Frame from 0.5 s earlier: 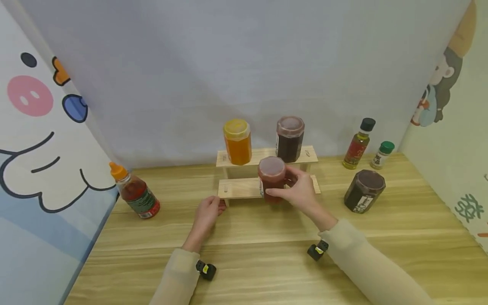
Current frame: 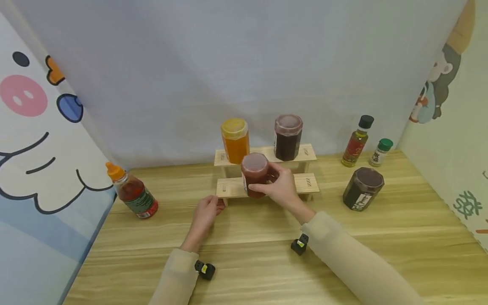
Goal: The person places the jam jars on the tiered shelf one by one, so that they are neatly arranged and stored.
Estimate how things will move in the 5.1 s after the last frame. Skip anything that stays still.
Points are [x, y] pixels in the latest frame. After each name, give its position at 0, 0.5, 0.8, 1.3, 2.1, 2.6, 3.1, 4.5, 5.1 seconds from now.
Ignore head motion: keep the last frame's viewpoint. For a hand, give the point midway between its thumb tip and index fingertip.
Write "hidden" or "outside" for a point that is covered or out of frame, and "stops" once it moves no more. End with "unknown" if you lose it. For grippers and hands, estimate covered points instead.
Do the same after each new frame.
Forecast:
red jam jar: [255, 175] [243, 176] stops
right hand: [251, 173] [240, 173] [237, 172] [240, 175] [267, 173] [303, 168] [336, 164] [359, 174] [355, 182]

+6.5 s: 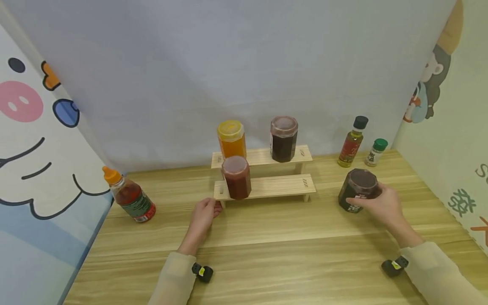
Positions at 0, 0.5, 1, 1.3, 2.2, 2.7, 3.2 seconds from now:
dark jam jar with a black and white label: [358, 191] [353, 186] [338, 178] [322, 175] [292, 172] [290, 173] [288, 174]
right hand: [346, 190] [341, 186] [324, 178] [309, 175] [283, 172] stops

